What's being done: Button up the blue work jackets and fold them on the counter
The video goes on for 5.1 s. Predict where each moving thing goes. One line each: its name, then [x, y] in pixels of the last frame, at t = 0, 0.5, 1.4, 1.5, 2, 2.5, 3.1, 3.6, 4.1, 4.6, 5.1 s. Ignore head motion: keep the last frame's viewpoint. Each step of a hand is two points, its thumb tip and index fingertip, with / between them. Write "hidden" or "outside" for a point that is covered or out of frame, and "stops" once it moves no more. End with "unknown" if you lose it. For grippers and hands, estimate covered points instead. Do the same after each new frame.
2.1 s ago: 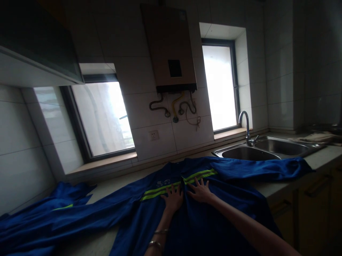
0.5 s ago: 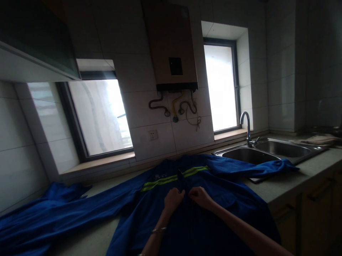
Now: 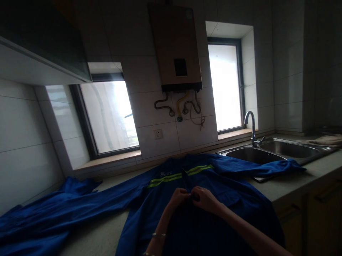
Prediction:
blue work jacket with reflective stripes: [191, 205] [192, 205] [191, 206] [192, 206] [191, 206] [194, 212] [195, 212] [196, 213] [195, 213] [197, 217] [199, 218]
left hand: [191, 195]/[188, 199] [190, 192]/[186, 196] [190, 190]/[187, 194] [190, 191]/[188, 195] [189, 187]/[188, 193] [191, 189]/[189, 197] [204, 216]/[199, 223] [202, 212]/[200, 221] [201, 210]/[195, 219] [199, 208]/[195, 220] [214, 237]/[212, 254]
right hand: [195, 202]/[193, 198] [194, 201]/[193, 203] [194, 196]/[193, 199] [194, 195]/[192, 198] [194, 213]/[193, 210] [210, 242]/[207, 232] [208, 229]/[204, 231] [207, 223]/[205, 227] [204, 218]/[203, 218] [214, 245]/[206, 233] [215, 217]/[213, 214]

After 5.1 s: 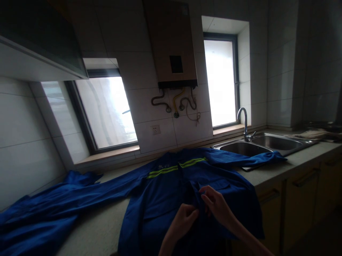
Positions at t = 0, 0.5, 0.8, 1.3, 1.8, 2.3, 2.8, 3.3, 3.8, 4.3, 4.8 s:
left hand: [200, 210]/[199, 222] [200, 230]/[206, 225] [195, 224]/[201, 222] [190, 223]/[197, 219] [201, 226]/[201, 218] [199, 216]/[201, 216] [200, 221]/[203, 207] [197, 220]/[202, 210] [195, 223]/[199, 217] [195, 216]/[195, 223] [178, 207]/[184, 220]
right hand: [202, 195]/[201, 194] [205, 215]/[199, 214] [207, 234]/[205, 223] [207, 222]/[201, 214] [210, 218]/[207, 222] [209, 215]/[203, 216] [206, 214]/[205, 218] [208, 223]/[202, 215] [202, 221]/[200, 218] [210, 210]/[206, 209] [216, 236]/[206, 234]

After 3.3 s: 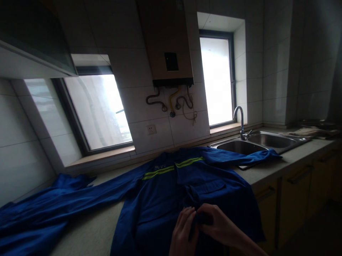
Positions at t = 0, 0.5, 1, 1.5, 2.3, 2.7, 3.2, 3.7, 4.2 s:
blue work jacket with reflective stripes: [184, 196] [185, 197] [185, 196] [184, 195] [183, 201] [187, 212] [186, 211] [187, 209] [186, 199]
left hand: [193, 224]/[198, 213] [191, 227]/[195, 221] [191, 220]/[191, 227] [173, 211]/[180, 224] [170, 190]/[170, 190] [168, 185]/[164, 181] [169, 189]/[166, 184] [161, 175]/[160, 168] [180, 122]/[180, 117]
right hand: [204, 226]/[198, 218] [198, 225]/[196, 222] [206, 213]/[202, 212] [213, 240]/[202, 238] [179, 202]/[178, 189] [193, 238]/[187, 225] [194, 165]/[194, 165] [189, 147]/[184, 147] [185, 100]/[185, 106]

